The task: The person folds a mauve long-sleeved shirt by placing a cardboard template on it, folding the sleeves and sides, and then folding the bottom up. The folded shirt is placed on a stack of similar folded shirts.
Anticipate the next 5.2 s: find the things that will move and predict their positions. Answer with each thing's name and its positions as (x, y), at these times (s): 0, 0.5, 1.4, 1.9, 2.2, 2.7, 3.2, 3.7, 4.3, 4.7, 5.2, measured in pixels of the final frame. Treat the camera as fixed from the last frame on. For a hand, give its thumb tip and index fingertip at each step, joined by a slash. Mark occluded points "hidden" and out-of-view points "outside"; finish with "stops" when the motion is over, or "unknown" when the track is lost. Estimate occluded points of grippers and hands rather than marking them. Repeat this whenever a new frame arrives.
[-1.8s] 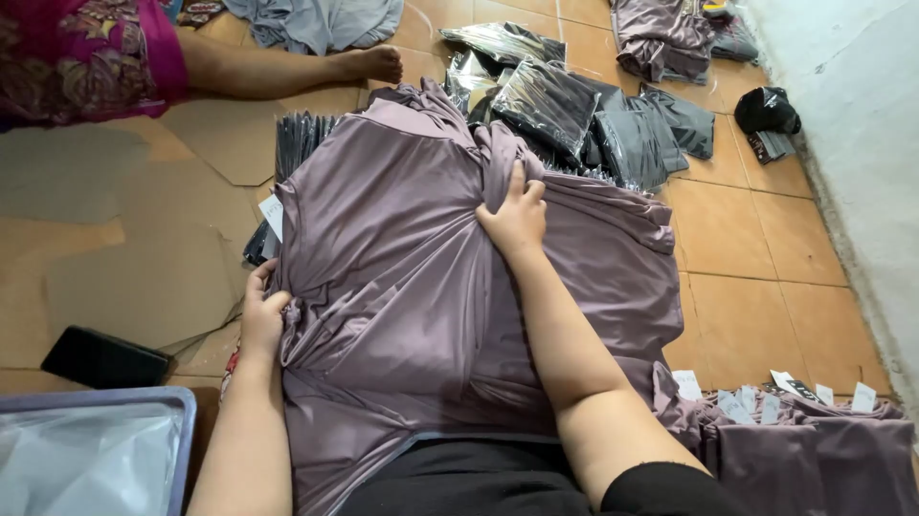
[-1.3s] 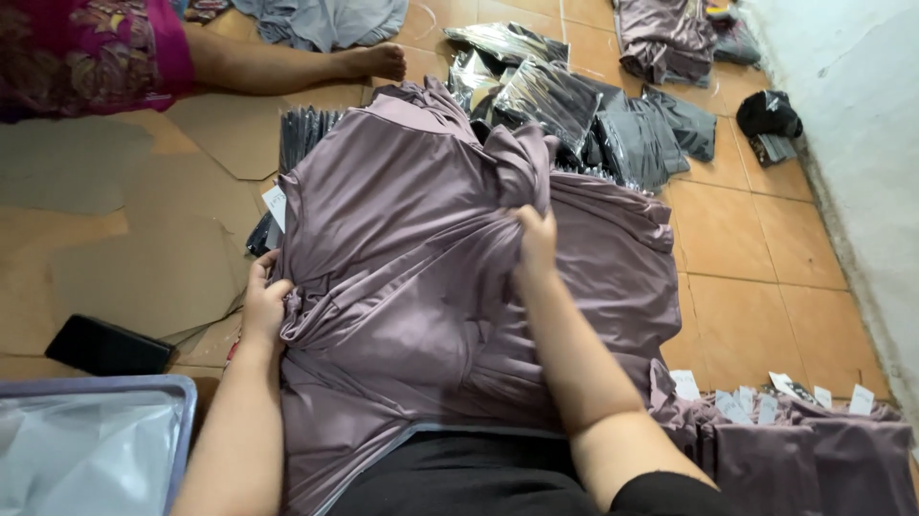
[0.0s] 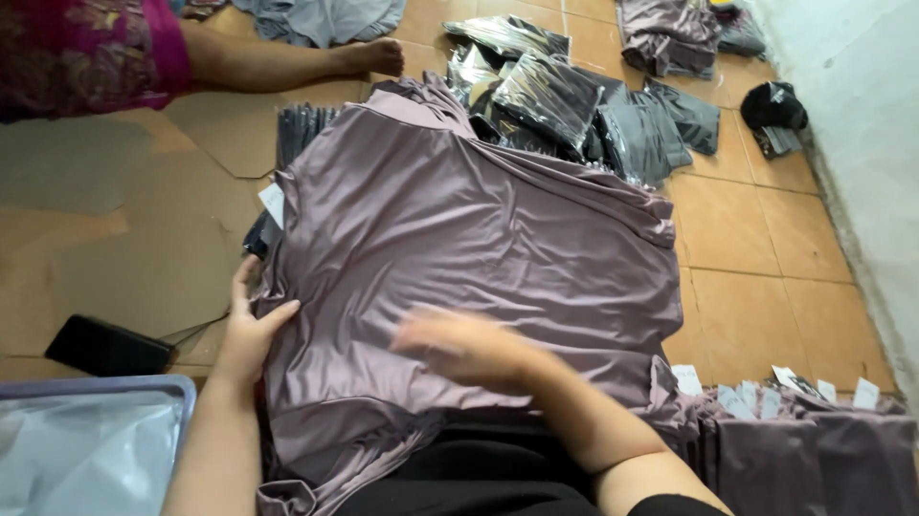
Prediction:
mauve long-sleeved shirt: (459, 272) (469, 275) (471, 270) (473, 278) (471, 283) (469, 284) (480, 276) (468, 273) (458, 273) (467, 281) (448, 280)
left hand: (295, 299)/(253, 255) (418, 242)/(409, 197) (398, 258)/(407, 218) (309, 305)/(238, 280) (322, 308)/(239, 283) (311, 320)/(237, 274) (437, 310)/(432, 247) (385, 261)/(359, 217) (387, 263)/(361, 215) (381, 263)/(352, 212) (318, 304)/(241, 275)
right hand: (425, 363)/(394, 342) (524, 237)/(540, 207) (584, 284)/(609, 248) (660, 376)/(676, 368) (656, 383)/(641, 387) (670, 410)/(673, 399) (537, 287)/(542, 262) (671, 268)/(729, 259) (634, 200)/(631, 184) (601, 196)/(622, 164) (551, 252)/(563, 214)

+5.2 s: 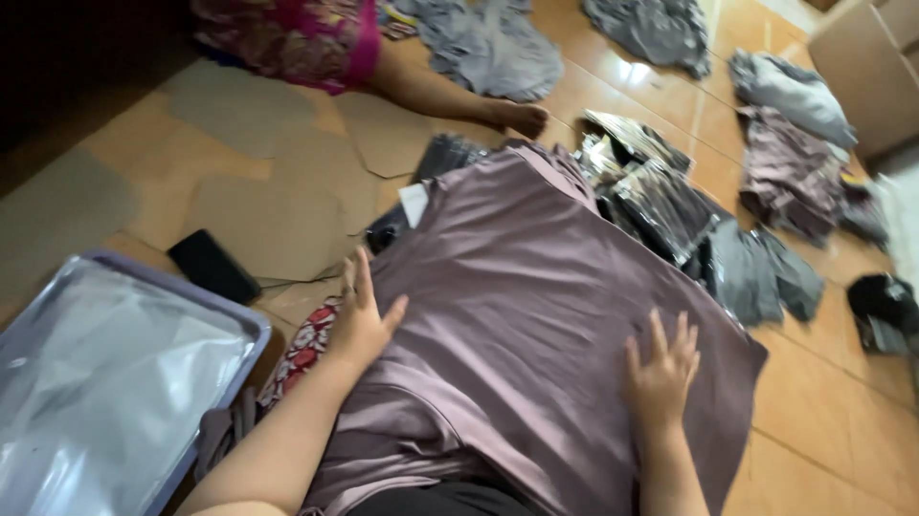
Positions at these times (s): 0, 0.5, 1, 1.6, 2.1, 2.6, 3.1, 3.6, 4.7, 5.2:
mauve long-sleeved shirt: (531, 330) (531, 330) (531, 330) (531, 330) (531, 330) (531, 330) (531, 330) (562, 361) (553, 366) (559, 357)
brown cardboard template: (266, 232) (266, 232) (262, 219) (262, 217) (258, 206) (467, 242) (620, 263) (486, 272) (548, 272) (548, 272)
left hand: (405, 301)/(357, 251) (336, 268)/(322, 251) (305, 269)/(308, 273) (302, 260)/(298, 265) (277, 240)/(278, 235) (362, 253)/(373, 252) (379, 306)/(356, 272) (347, 320)/(345, 329) (335, 468)/(325, 448) (279, 479)/(247, 483)
right hand: (629, 344)/(653, 314) (587, 365)/(605, 334) (587, 361)/(603, 331) (589, 362)/(606, 333) (591, 364)/(607, 334) (578, 370)/(672, 339) (629, 369)/(624, 336) (487, 355)/(463, 327) (456, 436)/(447, 380) (461, 426)/(445, 376)

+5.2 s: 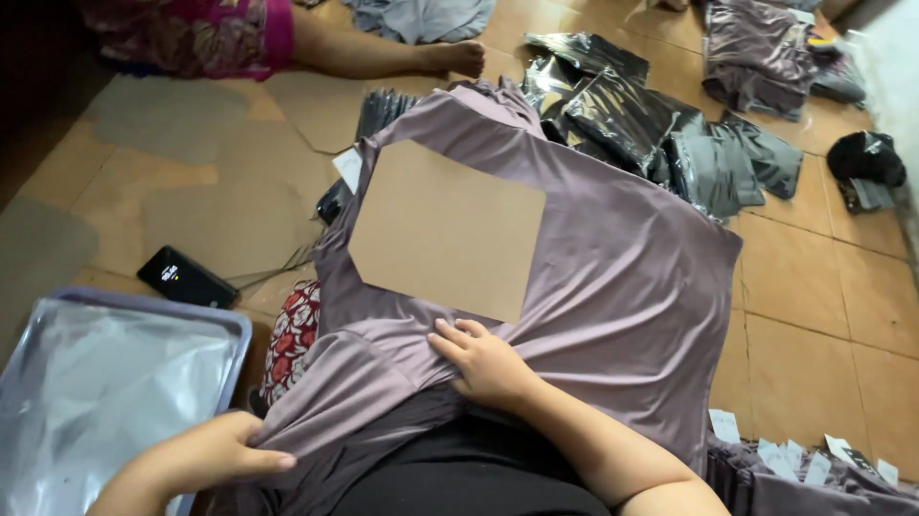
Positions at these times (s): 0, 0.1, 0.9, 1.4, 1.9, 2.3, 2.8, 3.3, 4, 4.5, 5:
mauve long-sleeved shirt: (538, 294) (535, 294) (540, 301) (514, 275) (516, 270) (510, 272) (507, 281) (502, 310) (489, 321) (481, 317) (468, 291)
left hand: (291, 464)/(263, 474) (274, 467)/(279, 467) (365, 177)/(383, 155) (404, 214)/(404, 172) (377, 187)/(375, 177) (437, 253)/(456, 236) (415, 289)/(443, 257) (385, 316)/(427, 284) (439, 276)/(449, 228) (434, 257)/(427, 198) (401, 236)/(408, 185)
right hand: (457, 379)/(431, 337) (466, 376)/(432, 338) (755, 405)/(734, 379) (723, 352)/(712, 350) (747, 338)/(730, 339) (688, 359)/(712, 336) (683, 394)/(678, 343) (733, 445)/(706, 393) (624, 346)/(621, 315) (477, 195)/(461, 194) (654, 18)/(669, 12)

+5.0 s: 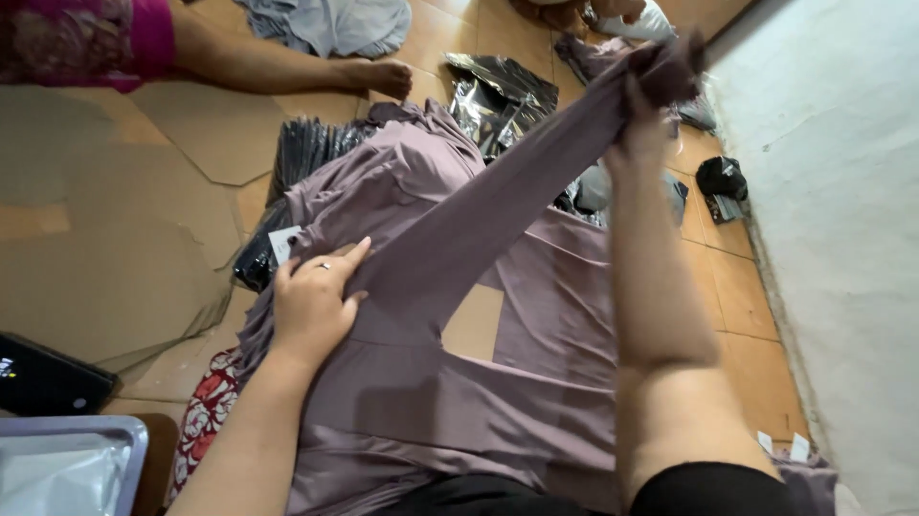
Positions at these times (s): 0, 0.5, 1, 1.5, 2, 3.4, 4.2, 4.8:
mauve long-sleeved shirt: (424, 337) (458, 359) (475, 340) (462, 334) (465, 330) (485, 343) (462, 352) (456, 356)
left hand: (359, 297)/(366, 241) (351, 279)/(362, 274) (360, 298)/(369, 296) (441, 291)/(436, 261) (438, 287)/(441, 262) (394, 288)/(375, 286) (331, 346)/(304, 362) (335, 348)/(315, 357)
right hand: (619, 76)/(630, 70) (716, 179)/(708, 180) (661, 367)/(638, 371) (479, 304)/(472, 287) (476, 278)/(470, 283) (467, 294)/(483, 258) (711, 379)/(699, 371) (647, 349)/(651, 340)

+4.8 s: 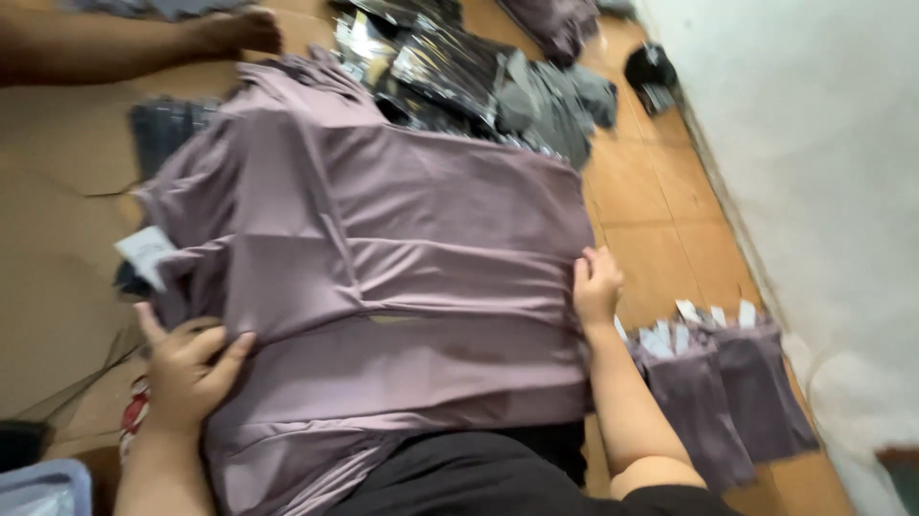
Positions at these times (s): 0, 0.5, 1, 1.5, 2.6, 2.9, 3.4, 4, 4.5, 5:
mauve long-sleeved shirt: (388, 315) (360, 318) (363, 332) (402, 333) (394, 313) (402, 315) (400, 311) (395, 313) (365, 322) (352, 323)
left hand: (249, 341)/(230, 356) (252, 341)/(234, 352) (253, 352)/(250, 339) (248, 319)/(255, 312) (438, 361)/(441, 290) (434, 359)/(439, 292) (438, 354)/(441, 292) (433, 350)/(439, 294) (494, 328)/(504, 280) (495, 310)/(491, 298)
right hand: (583, 261)/(586, 250) (308, 163)/(319, 149) (664, 190)/(628, 162) (661, 310)/(668, 298) (572, 281)/(583, 254) (594, 287)/(595, 285) (600, 313)/(597, 297) (559, 301)/(567, 270) (573, 320)/(560, 301) (542, 385)/(511, 358)

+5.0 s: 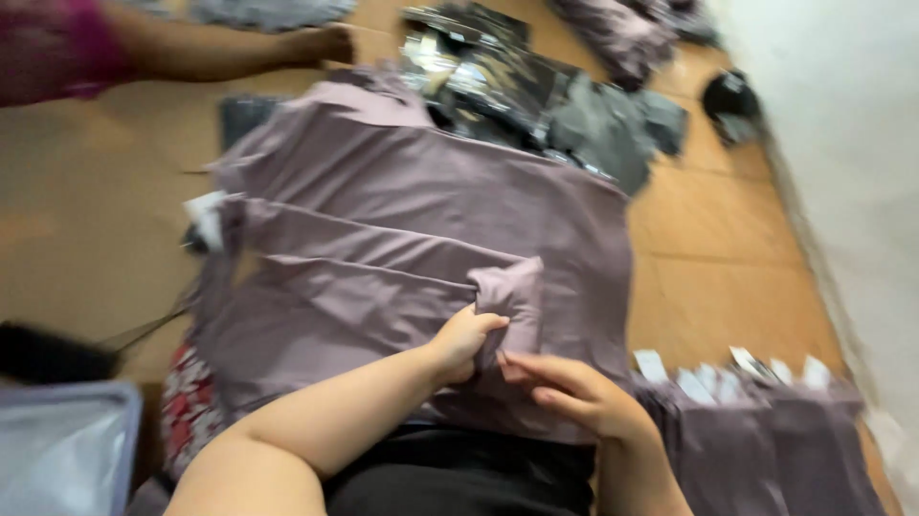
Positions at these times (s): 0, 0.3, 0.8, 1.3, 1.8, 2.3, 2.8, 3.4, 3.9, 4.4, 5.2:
mauve long-sleeved shirt: (373, 308) (350, 314) (326, 306) (395, 295) (471, 306) (457, 312) (463, 308) (754, 418) (732, 477) (733, 446) (733, 446)
left hand: (511, 317)/(510, 306) (313, 301)/(315, 264) (228, 274)/(221, 240) (311, 265)/(299, 217) (476, 308)/(481, 258) (425, 279)/(416, 231) (418, 276)/(420, 237) (380, 253)/(395, 227) (395, 253)/(407, 230) (400, 255)/(411, 233) (351, 281)/(337, 229)
right hand: (536, 393)/(509, 361) (506, 380)/(478, 355) (446, 318)/(446, 298) (474, 304)/(474, 294) (504, 294)/(516, 257) (537, 299)/(579, 267) (529, 312)/(525, 296) (788, 507)/(787, 477) outside (749, 442)/(784, 441) (738, 379)/(766, 371)

